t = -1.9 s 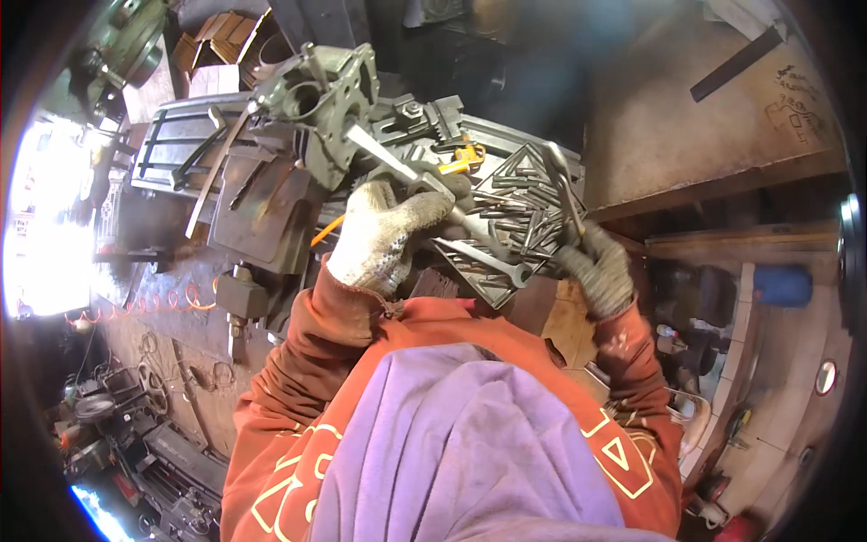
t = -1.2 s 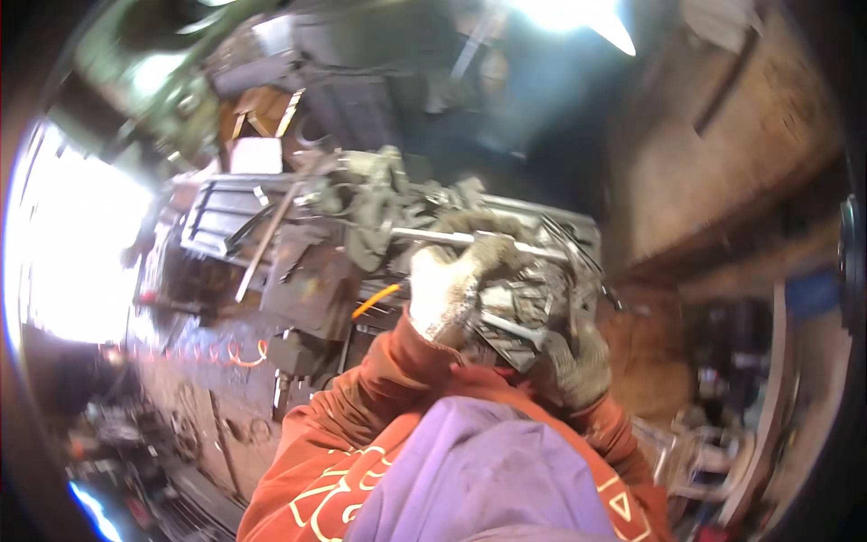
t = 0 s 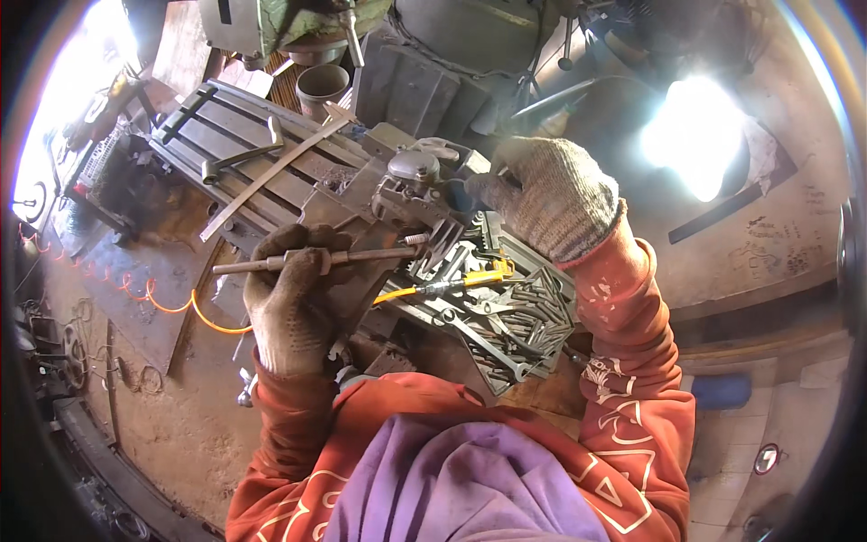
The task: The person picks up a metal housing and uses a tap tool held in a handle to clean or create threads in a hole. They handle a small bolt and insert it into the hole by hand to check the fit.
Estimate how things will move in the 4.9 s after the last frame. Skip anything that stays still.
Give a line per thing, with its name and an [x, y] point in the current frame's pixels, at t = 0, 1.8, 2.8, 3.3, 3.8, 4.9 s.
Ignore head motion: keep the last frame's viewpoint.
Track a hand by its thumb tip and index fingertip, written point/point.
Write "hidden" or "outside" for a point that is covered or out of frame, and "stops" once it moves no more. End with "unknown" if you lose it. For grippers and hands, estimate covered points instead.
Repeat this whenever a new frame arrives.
steel tap wrench: [306, 260] [305, 261] [288, 265] [435, 330] [426, 329] [408, 344]
small threading tap: [463, 180] [466, 163] [529, 233] [493, 326] [493, 331] [445, 338]
left hand: [308, 255]/[302, 226] [312, 254]/[303, 226] [271, 247]/[271, 226] [474, 326]/[465, 313] [461, 328]/[455, 318] [438, 337]/[437, 326]
right hand: [486, 182]/[503, 179] [494, 195]/[498, 171] [552, 240]/[544, 209] [495, 368]/[478, 328] [506, 363]/[475, 343] [444, 371]/[432, 360]

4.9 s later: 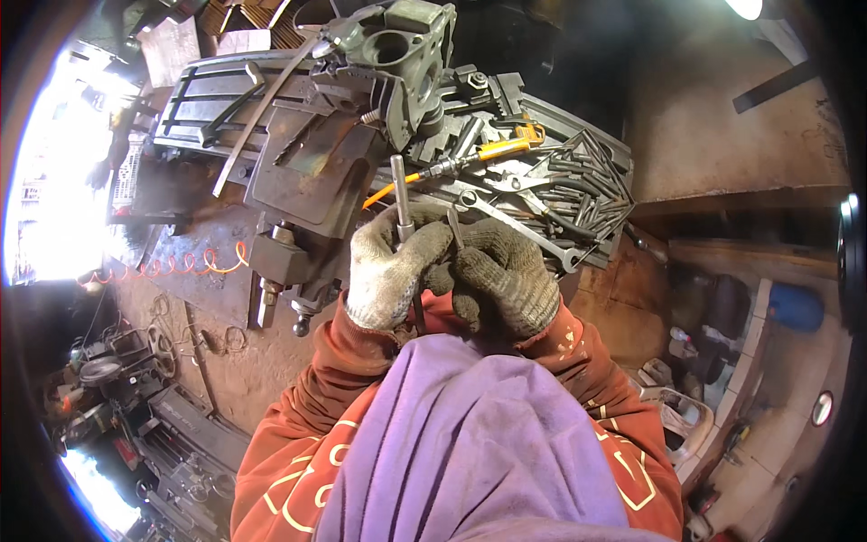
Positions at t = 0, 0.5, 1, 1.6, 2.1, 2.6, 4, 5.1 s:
steel tap wrench: [408, 241] [377, 293] [339, 467] [271, 437] [257, 423] [260, 407] [268, 406] [253, 419]
small threading tap: [455, 228] [422, 283] [374, 451] [272, 429] [258, 418] [284, 413] [279, 393] [262, 407]
yellow air blow gun with hose: [507, 145] [507, 145] [507, 145] [507, 145] [507, 145] [507, 145] [414, 382] [281, 420]
left hand: [441, 228]/[443, 215] [403, 284]/[416, 274] [366, 467]/[373, 448] [270, 430]/[280, 417] [260, 421]/[270, 410] [264, 403]/[277, 401] [276, 406]/[280, 381] [257, 409]/[259, 393]
right hand: [455, 268]/[448, 256] [422, 313]/[427, 289] [388, 472]/[387, 455] [290, 443]/[280, 433] [269, 439]/[267, 426] [443, 233]/[437, 219] [366, 369]/[376, 314] [286, 432]/[262, 409]

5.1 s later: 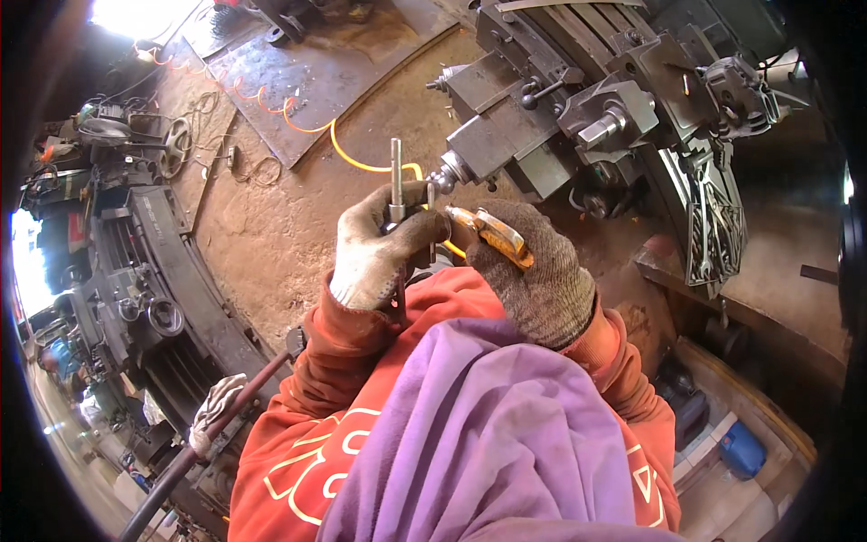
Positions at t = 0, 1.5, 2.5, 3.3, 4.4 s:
steel tap wrench: [397, 224] [440, 189] [450, 30] outside [702, 134]
small threading tap: [432, 214] [468, 172] [471, 38] outside hidden
yellow air blow gun with hose: [499, 237] [762, 72] [785, 141] outside [690, 24]
left hand: [436, 211]/[432, 198] [470, 165]/[469, 152] [452, 2]/[461, 9] outside [721, 106]/[717, 108]
right hand: [479, 258]/[479, 209] [776, 46]/[755, 31] [785, 122]/[777, 123] outside [752, 156]/[756, 118]

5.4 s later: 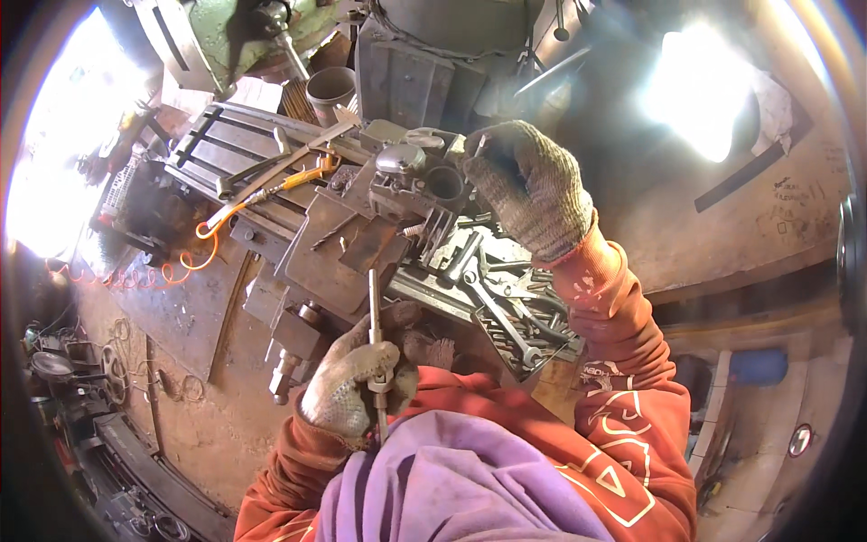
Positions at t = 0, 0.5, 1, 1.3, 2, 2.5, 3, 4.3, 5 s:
steel tap wrench: [378, 366] [359, 345] [345, 322] [345, 292] [355, 229] [405, 160] [483, 147] [475, 142] [500, 144]
left hand: [388, 345]/[408, 312] [357, 349]/[377, 294] [347, 332]/[360, 275] [353, 325]/[371, 262] [363, 267]/[356, 166] [411, 210]/[424, 128] [478, 173]/[483, 132] [451, 168]/[439, 145] [514, 143]/[500, 152]
right hand: [472, 167]/[478, 148] [464, 177]/[477, 159] [459, 179]/[473, 164] [455, 182]/[466, 162] [464, 175]/[469, 147] [466, 186]/[472, 135] [576, 150]/[567, 132] [537, 151]/[533, 124] [553, 124]/[555, 86]

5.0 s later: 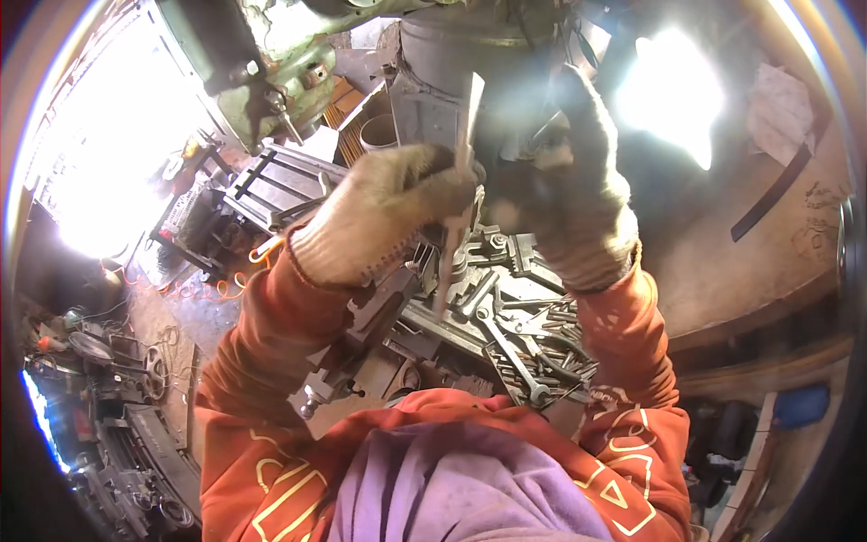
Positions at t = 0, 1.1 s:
left hand: [467, 181]/[467, 190] [443, 207]/[449, 169]
right hand: [514, 160]/[504, 124] [533, 194]/[520, 178]

